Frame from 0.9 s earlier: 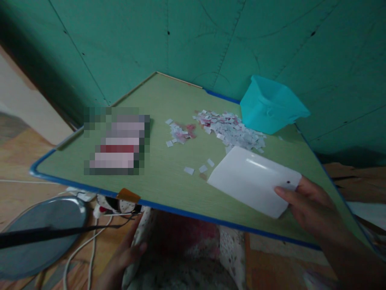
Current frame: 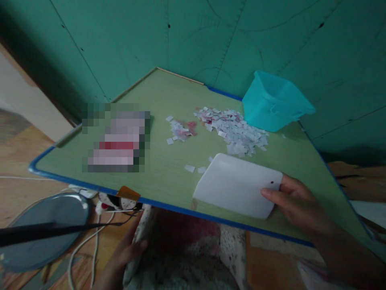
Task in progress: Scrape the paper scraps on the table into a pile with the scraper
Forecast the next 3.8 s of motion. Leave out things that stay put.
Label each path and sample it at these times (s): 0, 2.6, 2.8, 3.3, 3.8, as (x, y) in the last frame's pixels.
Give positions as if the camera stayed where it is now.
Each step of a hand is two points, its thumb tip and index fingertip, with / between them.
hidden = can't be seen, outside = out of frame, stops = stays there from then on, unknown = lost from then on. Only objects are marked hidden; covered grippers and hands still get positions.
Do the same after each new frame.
white plastic scraper: (238, 186) (221, 131) (232, 158) (238, 161) (244, 162)
fabric-lined wicker basket: (186, 246) hidden (183, 237) (185, 238) (186, 240)
bunch of translucent red scraps: (192, 127) (191, 139) (194, 172) (196, 182) (196, 182)
right hand: (258, 185)/(249, 179) (234, 137)/(229, 130) (250, 163)/(240, 156) (261, 164)/(250, 153) (262, 158)/(254, 151)

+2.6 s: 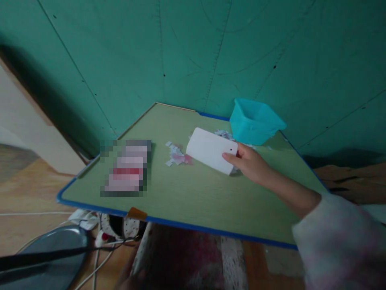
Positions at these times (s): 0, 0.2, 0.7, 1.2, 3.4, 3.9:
white plastic scraper: (212, 151) (222, 173) (228, 175) (232, 175) (238, 186) (228, 190)
fabric-lined wicker basket: hidden (189, 259) (191, 262) (192, 264) (193, 276) (195, 275)
bunch of translucent red scraps: (188, 160) (192, 189) (195, 198) (195, 198) (192, 195) hidden
right hand: (223, 154)/(218, 149) (236, 176)/(229, 170) (245, 176)/(237, 167) (245, 171)/(239, 165) (245, 178)/(238, 173) (240, 183)/(230, 172)

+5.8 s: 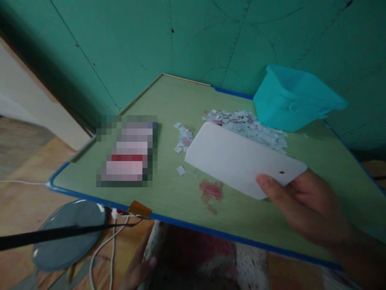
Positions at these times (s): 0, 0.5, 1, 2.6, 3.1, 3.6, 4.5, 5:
white plastic scraper: (241, 160) (251, 157) (272, 152) (237, 177) (227, 185) (223, 195) (261, 153) (273, 157)
bunch of translucent red scraps: (211, 193) (211, 193) (211, 193) (202, 214) (201, 221) (201, 233) hidden hidden
right hand: (256, 181)/(248, 168) (263, 167)/(257, 153) (283, 159)/(281, 143) (258, 180)/(246, 167) (250, 195)/(236, 175) (252, 208)/(235, 183) (272, 163)/(271, 147) (282, 161)/(282, 151)

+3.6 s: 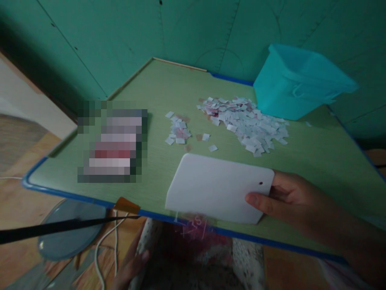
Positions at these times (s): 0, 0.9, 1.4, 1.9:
white plastic scraper: (218, 188) (260, 142) (273, 147) (265, 135)
right hand: (249, 202)/(231, 176) (271, 153)/(271, 136) (284, 151)/(283, 140) (272, 146)/(272, 132)

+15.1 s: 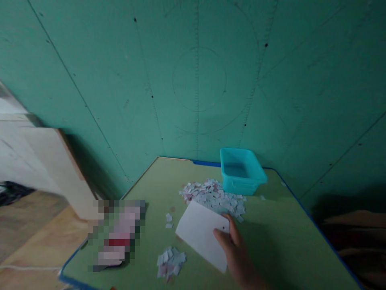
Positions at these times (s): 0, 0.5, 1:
white plastic scraper: (203, 233) (207, 226) (209, 226)
right hand: (217, 228)/(217, 216) (218, 223)/(219, 214) (224, 229)/(225, 214)

